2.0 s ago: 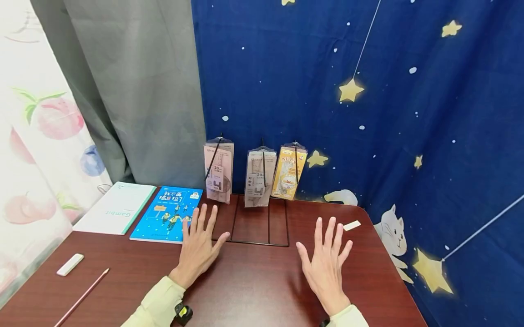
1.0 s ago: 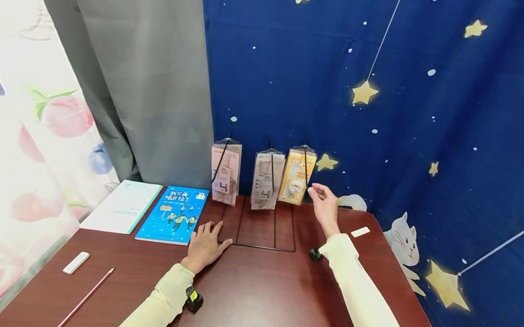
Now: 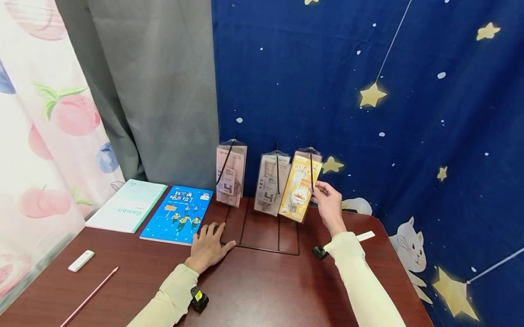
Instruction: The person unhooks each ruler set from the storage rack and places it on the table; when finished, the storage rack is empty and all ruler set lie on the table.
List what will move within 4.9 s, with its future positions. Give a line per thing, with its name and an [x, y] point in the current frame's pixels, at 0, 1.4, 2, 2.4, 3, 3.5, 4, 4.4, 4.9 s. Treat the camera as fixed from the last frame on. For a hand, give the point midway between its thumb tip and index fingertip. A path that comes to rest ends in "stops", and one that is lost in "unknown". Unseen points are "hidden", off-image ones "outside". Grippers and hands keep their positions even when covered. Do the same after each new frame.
yellow ruler set: [300, 186] [309, 233] [341, 249] [369, 274] [371, 296] [372, 297] [365, 294] stops
right hand: [306, 185] [315, 227] [350, 241] [377, 260] [375, 280] [375, 281] [375, 257] [344, 213] [317, 182]

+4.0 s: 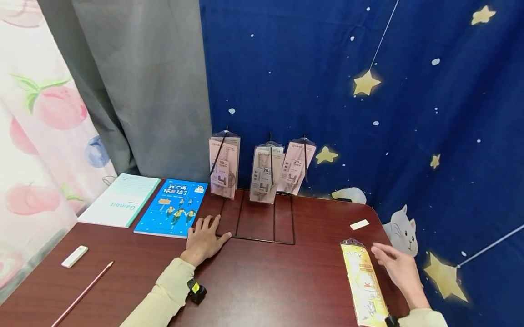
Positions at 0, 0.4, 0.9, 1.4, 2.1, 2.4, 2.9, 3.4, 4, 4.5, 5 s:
pink ruler set: [296, 167] [296, 167] [296, 167] [296, 168] [296, 172] [296, 177] [295, 185] [295, 198] [295, 208] [297, 214] [298, 220]
right hand: [369, 246] [338, 204] [312, 174] [302, 165] [302, 170] [305, 174] [303, 182] [305, 194] [305, 204] [307, 210] [310, 217]

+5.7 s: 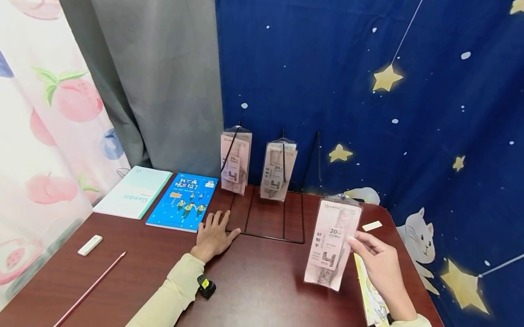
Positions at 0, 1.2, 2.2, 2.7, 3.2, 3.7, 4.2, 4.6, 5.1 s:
pink ruler set: [332, 244] [339, 286] [337, 289] [330, 287] stops
right hand: [345, 236] [351, 277] [347, 283] [347, 266] [323, 231] [301, 195] [288, 176] [285, 171] [284, 173]

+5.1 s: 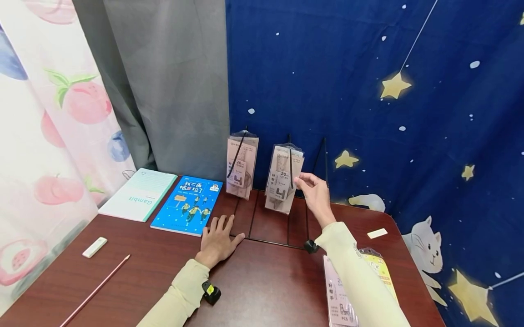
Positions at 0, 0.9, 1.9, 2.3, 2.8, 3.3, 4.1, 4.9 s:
grey ruler set: [283, 179] [285, 200] [285, 222] [287, 230] [296, 256] [302, 282] [305, 291] [304, 294]
right hand: [290, 178] [293, 195] [294, 218] [297, 226] [306, 248] [312, 265] [314, 278] [315, 283]

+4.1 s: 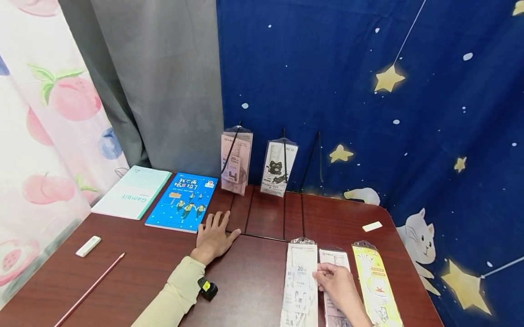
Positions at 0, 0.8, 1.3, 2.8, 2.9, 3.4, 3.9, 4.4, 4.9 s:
black cat ruler set: [278, 168] [278, 168] [278, 168] [277, 167] [277, 167] [277, 168] [277, 174] [278, 185] [278, 197]
right hand: [310, 272] [311, 277] [313, 266] [287, 160] [287, 159] [287, 160] [287, 164] [287, 175] [290, 188]

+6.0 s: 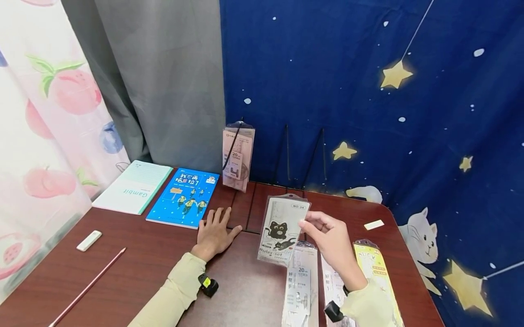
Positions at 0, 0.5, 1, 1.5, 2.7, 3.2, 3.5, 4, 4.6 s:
black cat ruler set: [282, 231] [268, 267] [264, 277] stops
left hand: [230, 218] [230, 217] [230, 217] [230, 217] [230, 219] [229, 219] [230, 219] [225, 195] [215, 154]
right hand: [296, 222] [282, 246] [278, 253] [278, 260] [302, 225] [298, 227] stops

